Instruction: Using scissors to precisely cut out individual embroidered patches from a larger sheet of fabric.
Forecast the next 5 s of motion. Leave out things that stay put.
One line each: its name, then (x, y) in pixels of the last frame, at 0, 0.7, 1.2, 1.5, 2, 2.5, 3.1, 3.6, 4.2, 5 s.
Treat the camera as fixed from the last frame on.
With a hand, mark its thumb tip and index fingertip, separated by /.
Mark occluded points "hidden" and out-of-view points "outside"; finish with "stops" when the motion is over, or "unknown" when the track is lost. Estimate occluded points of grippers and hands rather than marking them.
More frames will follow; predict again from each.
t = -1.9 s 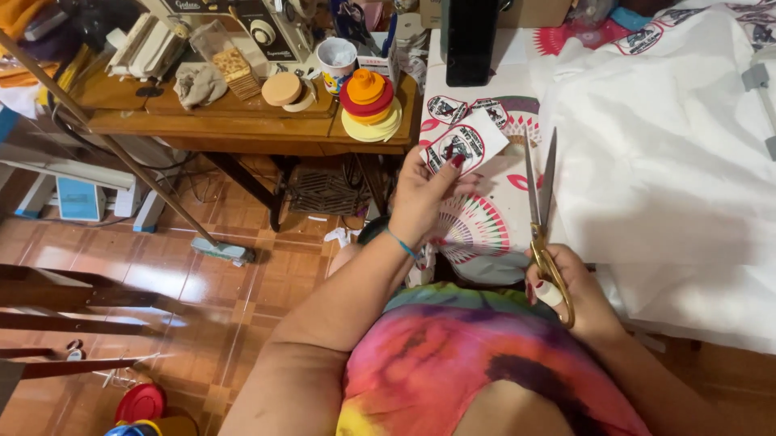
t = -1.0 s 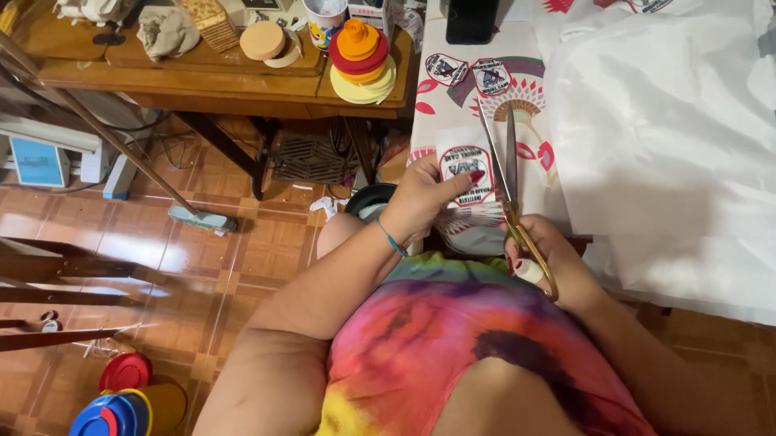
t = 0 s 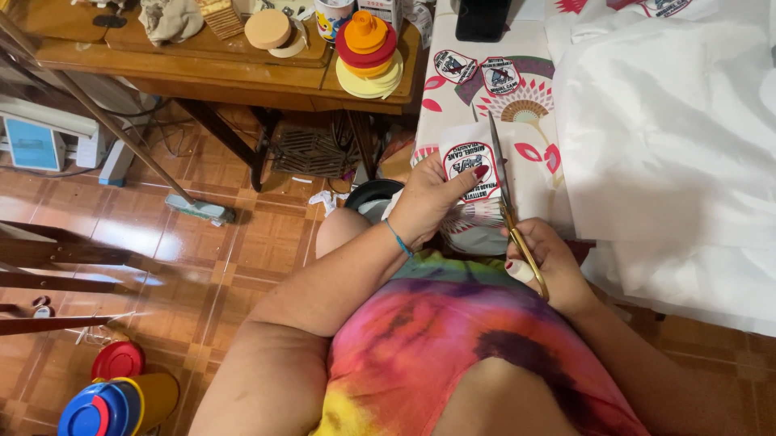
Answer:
red-bordered embroidered patch: (472, 171) (469, 171) (479, 183) (480, 183) (481, 194) (479, 198) (468, 200) (461, 202) (455, 201) (466, 198)
left hand: (486, 170)/(483, 157) (482, 169)/(480, 155) (493, 181)/(493, 168) (494, 181)/(493, 169) (496, 193)/(497, 182) (484, 179)/(489, 182) (476, 188)/(484, 181) (471, 196)/(477, 190) (468, 196)/(472, 189) (472, 184)/(473, 179)

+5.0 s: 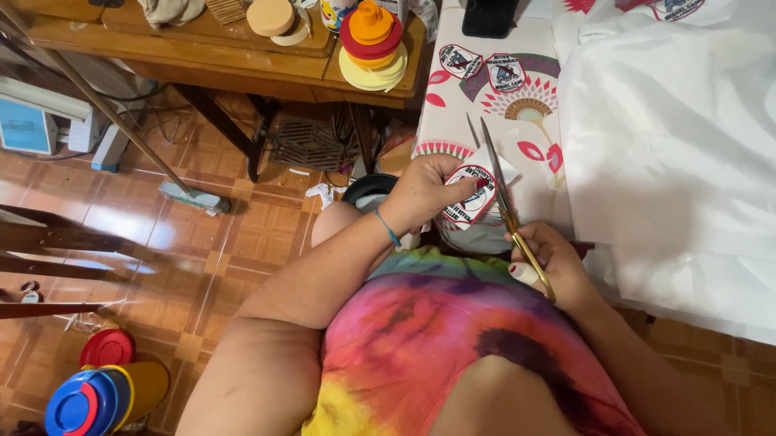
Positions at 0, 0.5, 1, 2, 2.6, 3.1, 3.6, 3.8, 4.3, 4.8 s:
red-bordered embroidered patch: (468, 195) (462, 195) (462, 201) (464, 174) (480, 183) (478, 181) (475, 182) stops
left hand: (475, 181)/(476, 176) (470, 184)/(473, 178) (473, 195)/(476, 187) (470, 169)/(464, 158) (495, 185)/(491, 171) (495, 180)/(489, 167) (487, 184)/(483, 168) (484, 187)/(479, 168) (480, 186)/(478, 169) (482, 176)/(483, 165)
right hand: (507, 270)/(512, 235) (509, 272)/(513, 239) (509, 274)/(511, 237) (509, 267)/(513, 238) (513, 263)/(520, 233) (519, 259)/(522, 235) (519, 263)/(520, 238) stops

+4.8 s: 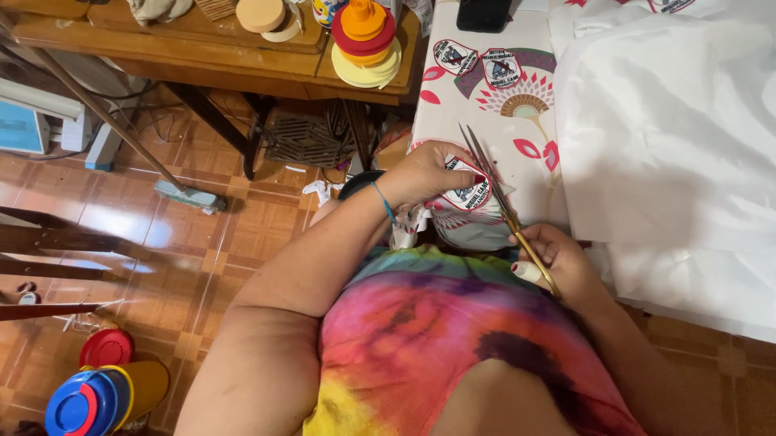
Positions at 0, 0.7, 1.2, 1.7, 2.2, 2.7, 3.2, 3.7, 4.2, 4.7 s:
gold-handled scissors: (510, 219) (511, 218) (523, 207) (407, 181) (507, 95) (532, 142) (508, 224) (498, 220) stops
red-bordered embroidered patch: (466, 183) (465, 178) (456, 136) (341, 135) (397, 195) (466, 199) (437, 173) (453, 178) stops
left hand: (478, 175)/(478, 163) (478, 173)/(481, 163) (464, 133)/(467, 122) (346, 121)/(347, 122) (410, 191)/(405, 173) (476, 197)/(474, 187) (450, 175)/(451, 170) (464, 179)/(463, 176) (467, 176)/(466, 172) (473, 174)/(472, 174)
right hand: (511, 265)/(515, 235) (511, 265)/(516, 243) (520, 247)/(520, 241) (417, 227)/(410, 202) (483, 140)/(494, 117) (488, 195)/(510, 169) (510, 281)/(514, 243) (504, 270)/(505, 235) (502, 263)/(503, 232) (500, 262)/(500, 239)

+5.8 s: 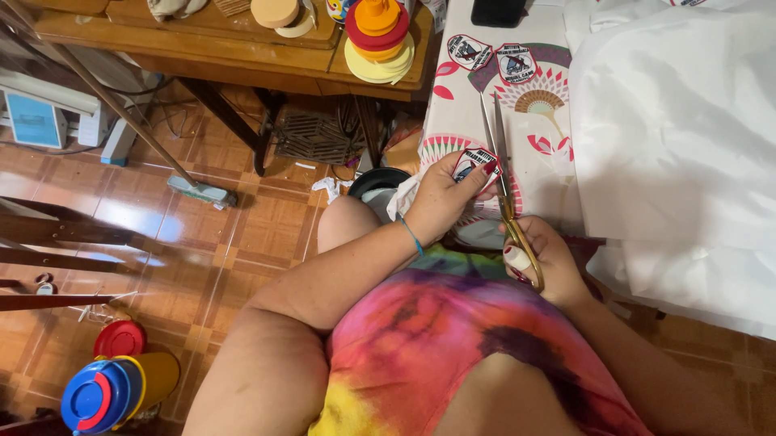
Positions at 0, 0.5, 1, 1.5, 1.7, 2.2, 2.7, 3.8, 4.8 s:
gold-handled scissors: (507, 205) (508, 202) (521, 209) (510, 224) (508, 224) (506, 226) (507, 227) (508, 223) (507, 215)
red-bordered embroidered patch: (477, 170) (480, 166) (467, 170) (463, 191) (464, 192) (462, 197) (461, 197) (468, 197) (474, 192)
left hand: (489, 167)/(491, 170) (496, 163)/(499, 168) (472, 186)/(476, 161) (473, 186)/(475, 181) (475, 188)/(477, 183) (475, 192)/(476, 189) (470, 196)/(471, 193) (482, 188)/(486, 183) (479, 185)/(482, 180)
right hand: (503, 245)/(503, 232) (503, 241)/(502, 230) (518, 249)/(518, 232) (517, 273)/(520, 237) (515, 272)/(516, 235) (513, 274)/(511, 241) (516, 274)/(512, 245) (514, 265)/(511, 248) (509, 254)/(508, 243)

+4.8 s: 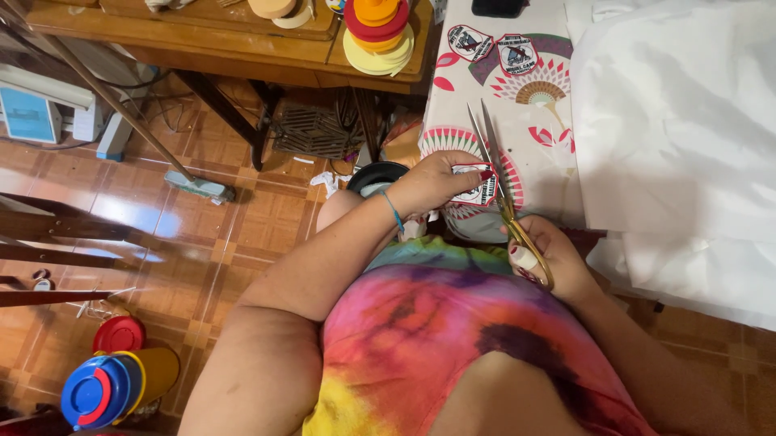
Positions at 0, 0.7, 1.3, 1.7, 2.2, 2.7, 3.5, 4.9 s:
gold-handled scissors: (507, 207) (506, 202) (541, 195) (528, 201) (518, 197) (521, 198) (519, 208) (542, 205)
red-bordered embroidered patch: (474, 184) (474, 177) (474, 178) (458, 169) (465, 178) (466, 178) (460, 170) (477, 169)
left hand: (480, 176)/(482, 172) (474, 166)/(480, 165) (471, 178)/(473, 168) (464, 167)/(463, 159) (476, 178)/(477, 176) (475, 181)/(475, 178) (464, 169)/(463, 167) (470, 158)/(471, 147)
right hand: (509, 245)/(508, 235) (507, 242)/(509, 236) (528, 239)/(536, 214) (516, 256)/(547, 210) (530, 246)/(548, 208) (527, 246)/(546, 211) (518, 246)/(516, 235) (549, 248)/(536, 239)

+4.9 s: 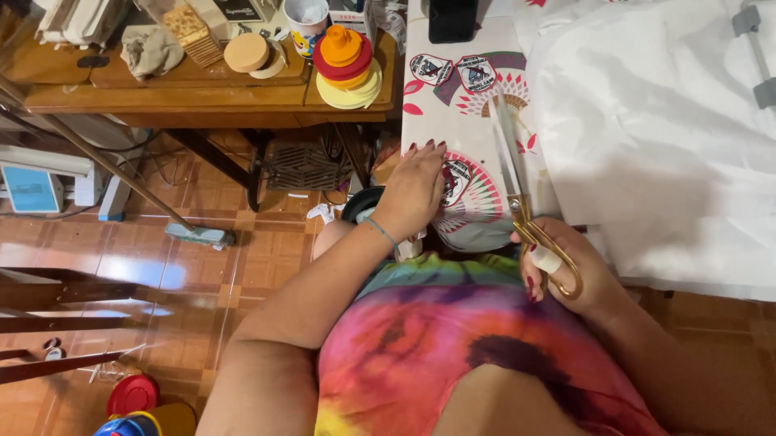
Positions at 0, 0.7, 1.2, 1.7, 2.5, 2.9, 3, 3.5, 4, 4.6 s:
gold-handled scissors: (518, 206) (603, 199) (590, 212) (568, 205) (563, 209) (544, 220) (541, 223) (551, 215) (539, 214) (539, 211)
red-bordered embroidered patch: (453, 180) (498, 226) (513, 149) (508, 153) (482, 121) (465, 115) (465, 115) (467, 129) (451, 81) hidden
left hand: (444, 171)/(445, 161) (494, 207)/(519, 203) (498, 143)/(497, 144) (504, 142)/(514, 130) (471, 112)/(476, 117) (458, 106)/(450, 118) (456, 109)/(451, 117) (453, 117)/(450, 115) (431, 78)/(434, 88) (463, 88)/(459, 56)
right hand: (531, 246)/(519, 239) (596, 250)/(585, 234) (580, 264)/(575, 243) (567, 256)/(553, 234) (562, 255)/(550, 236) (540, 275)/(544, 244) (537, 277)/(544, 241) (538, 279)/(538, 231) (531, 278)/(529, 236) (533, 271)/(529, 236)

